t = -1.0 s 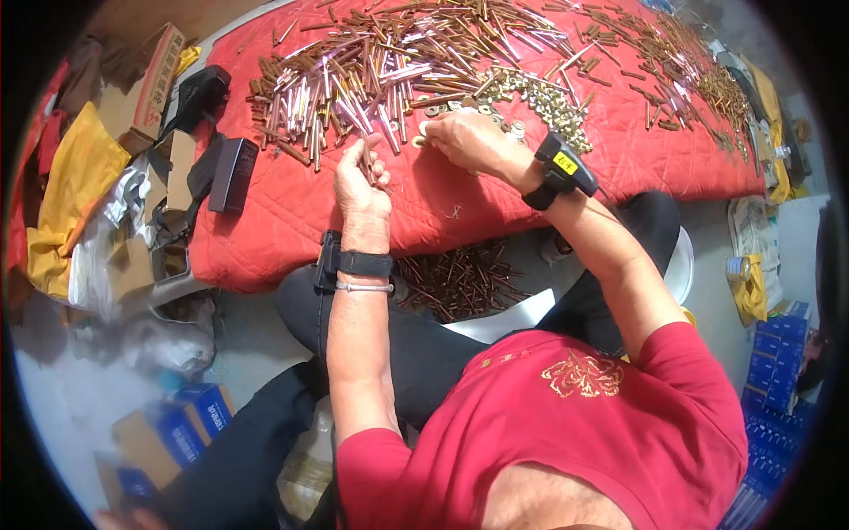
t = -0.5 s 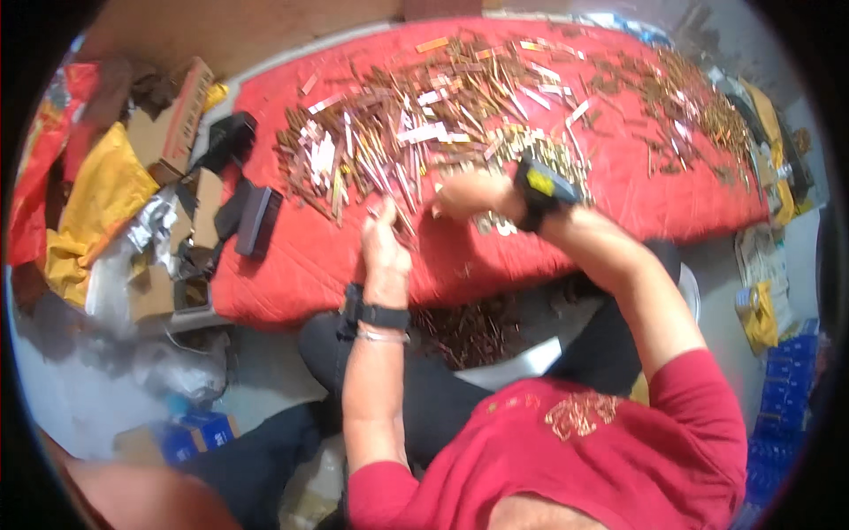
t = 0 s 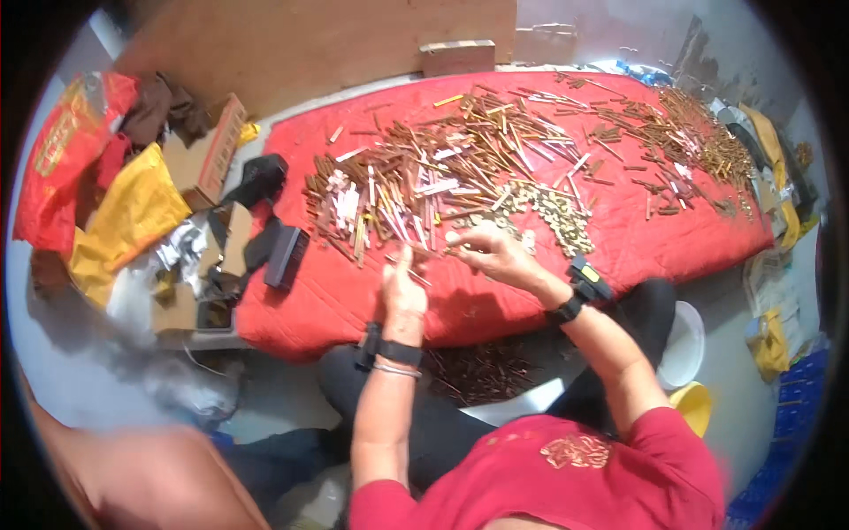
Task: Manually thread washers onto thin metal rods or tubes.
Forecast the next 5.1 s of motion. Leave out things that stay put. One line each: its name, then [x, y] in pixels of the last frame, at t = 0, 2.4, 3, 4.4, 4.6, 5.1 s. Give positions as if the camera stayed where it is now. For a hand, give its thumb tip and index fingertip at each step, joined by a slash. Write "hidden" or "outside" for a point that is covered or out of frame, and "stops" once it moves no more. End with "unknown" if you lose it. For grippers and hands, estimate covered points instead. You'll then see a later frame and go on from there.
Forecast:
bunch of metal tubes: [411, 269] [443, 266] [441, 259] [455, 266] stops
thin metal rod: [444, 250] [457, 233] [472, 240] [487, 257] stops
left hand: [403, 245]/[410, 244] [445, 244]/[462, 244] [460, 252]/[469, 258] [476, 263]/[484, 269] stops
right hand: [460, 254]/[452, 247] [515, 202]/[510, 198] [486, 230]/[475, 223] [494, 236]/[483, 224] [494, 233]/[482, 215] [493, 230]/[484, 216]

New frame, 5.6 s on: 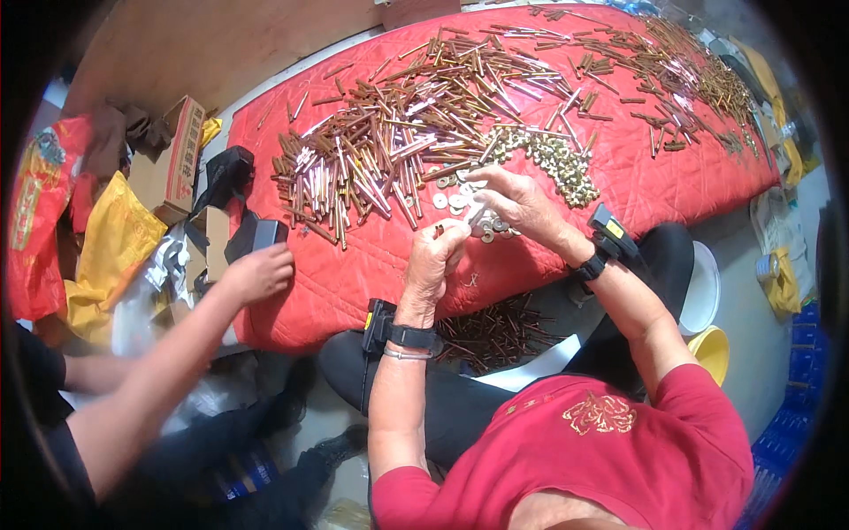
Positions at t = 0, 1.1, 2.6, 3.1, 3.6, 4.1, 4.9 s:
bunch of metal tubes: [439, 231] [442, 235] [389, 222] [392, 240] [384, 227] [391, 229] [374, 243]
thin metal rod: hidden hidden [453, 227] [445, 200] [455, 228] [439, 223] [405, 211]
flat metal washer: hidden hidden hidden hidden [440, 235] [434, 226] [423, 210]
left hand: [463, 226]/[474, 231] [464, 231]/[476, 235] [382, 215]/[392, 217] [387, 210]/[395, 214] [388, 218]/[388, 215] [376, 210]/[392, 210] [326, 326]/[411, 315]
right hand: [484, 197]/[471, 178] [476, 206]/[464, 194] [468, 223]/[461, 211] [454, 200]/[444, 191] [455, 232]/[456, 227] [452, 234]/[447, 231] [434, 218]/[425, 208]

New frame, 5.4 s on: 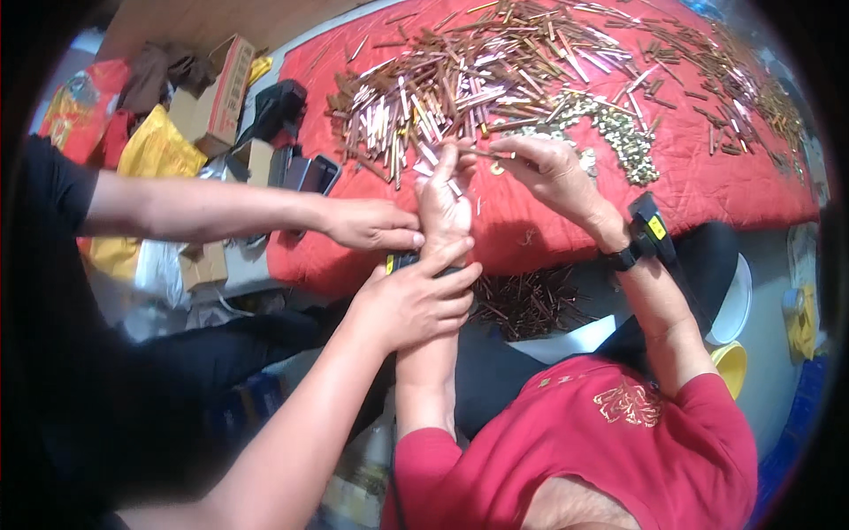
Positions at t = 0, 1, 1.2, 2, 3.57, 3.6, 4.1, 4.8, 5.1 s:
bunch of metal tubes: [438, 172] [470, 189] [452, 189] [409, 225] [437, 211] [438, 211] [467, 190] [477, 183] [478, 181]
thin metal rod: [483, 152] [471, 163] [456, 163] [401, 198] [444, 176] [444, 175] [496, 182] [518, 183] [517, 181]
left hand: [400, 269]/[460, 261] [431, 277]/[478, 272] [392, 249]/[466, 260] [540, 194]/[572, 161] [508, 202]/[521, 174] [466, 190]/[485, 177] [487, 183]/[500, 190] [502, 184]/[516, 199] [508, 184]/[514, 196]
right hand: [503, 161]/[497, 148] [583, 124]/[585, 117] [570, 122]/[574, 114] [609, 153]/[613, 165] [461, 149]/[466, 159] [463, 151]/[467, 157] [515, 166]/[515, 158] [534, 167]/[528, 166] [531, 157]/[528, 158]

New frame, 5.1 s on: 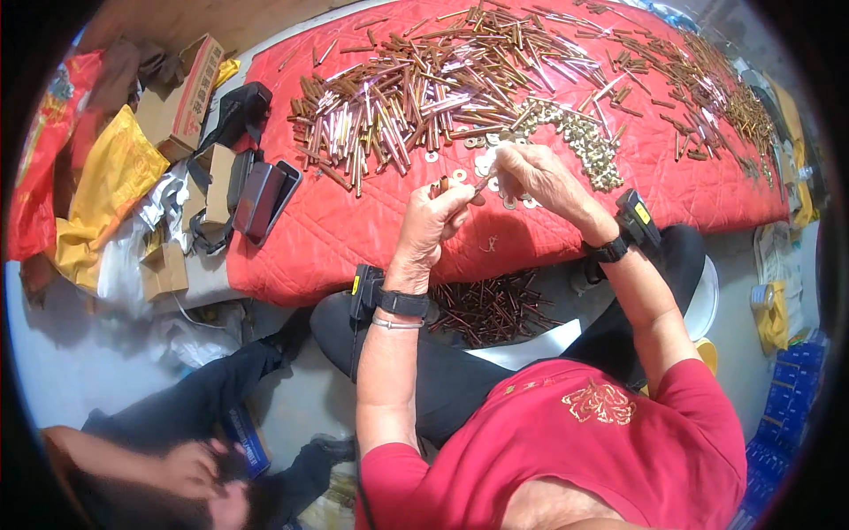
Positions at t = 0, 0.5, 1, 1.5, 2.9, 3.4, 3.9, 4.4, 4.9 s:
bunch of metal tubes: [440, 187] [442, 181] [457, 182] [451, 181] [437, 178] [416, 179] [427, 170] [407, 182] [400, 183]
thin metal rod: [480, 187] [483, 179] [500, 177] [492, 173] hidden hidden hidden hidden hidden
thin metal rod: hidden hidden hidden hidden hidden [525, 55] [478, 161] [477, 184] [458, 176]
left hand: [471, 189]/[477, 202] [469, 181]/[478, 195] [483, 181]/[486, 181] [480, 183]/[486, 191] [454, 177]/[468, 176] [420, 165]/[418, 158] [443, 171]/[444, 163] [411, 168]/[406, 159] [401, 169]/[394, 159]
right hand: [495, 162]/[492, 164] [491, 149]/[477, 128] [496, 156]/[485, 131] [497, 155]/[482, 137] [526, 91]/[525, 87] [529, 78]/[529, 74] [488, 157]/[487, 145] [477, 184]/[479, 181] [475, 187]/[467, 184]

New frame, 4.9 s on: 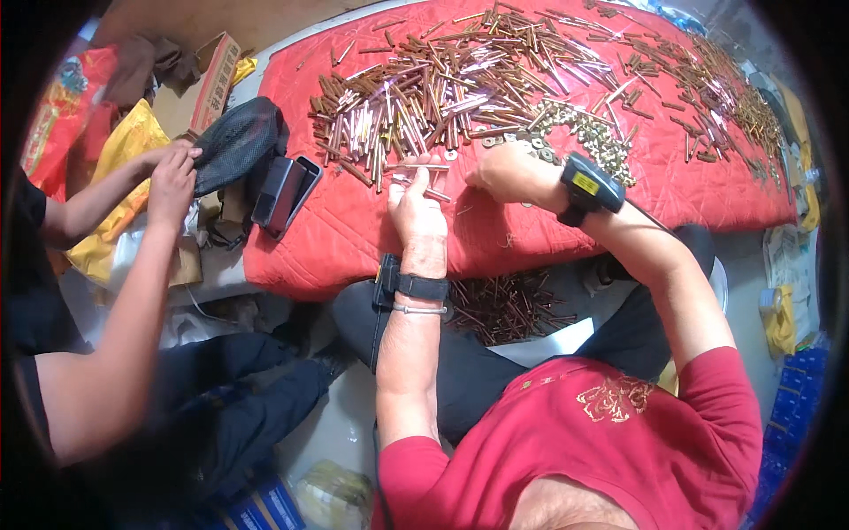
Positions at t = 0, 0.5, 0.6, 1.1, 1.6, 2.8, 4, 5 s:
bunch of metal tubes: [419, 180] [432, 185] [435, 186] [460, 192] [459, 188] [471, 181] stops
thin metal rod: [476, 174] [457, 166] [460, 167] [470, 176] [467, 160] [503, 171] [511, 172] [505, 171]
left hand: [420, 166]/[414, 156] [431, 164]/[428, 157] [435, 164]/[433, 155] [460, 175]/[460, 166] [455, 163]/[472, 169] [484, 171]/[493, 177] [495, 175]/[500, 183] [490, 174]/[496, 185]
right hand: [492, 185]/[484, 183] [484, 169]/[476, 156] [485, 170]/[477, 158] [492, 138]/[487, 126] [565, 126]/[569, 125] [524, 158]/[519, 154] [514, 155]/[500, 134] [512, 155]/[503, 130]

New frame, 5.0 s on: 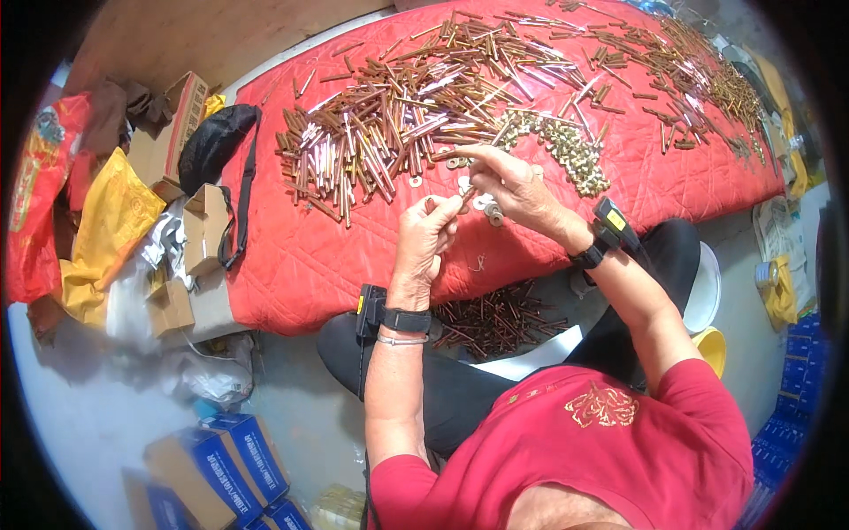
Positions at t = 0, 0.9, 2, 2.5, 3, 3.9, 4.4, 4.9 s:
bunch of metal tubes: [431, 205] [430, 210] [382, 191] [369, 183] [397, 218] [393, 223] [390, 223] [410, 223]
thin metal rod: hidden hidden [500, 67] [460, 152] [474, 184] [442, 236] [443, 235] [435, 202]
flat metal washer: hidden hidden hidden hidden hidden [433, 236] [433, 236] [445, 205]
left hand: [454, 200]/[462, 209] [447, 204]/[450, 211] [398, 184]/[394, 188] [381, 177]/[369, 178] [372, 197]/[389, 196] [379, 203]/[381, 200] [377, 204]/[377, 198] [400, 199]/[402, 193]
right hand: [474, 178]/[462, 153] [468, 185]/[461, 159] [498, 89]/[496, 85] [474, 144]/[472, 140] [477, 193]/[477, 194] [460, 231]/[456, 227] [461, 228]/[458, 223] [452, 202]/[445, 194]

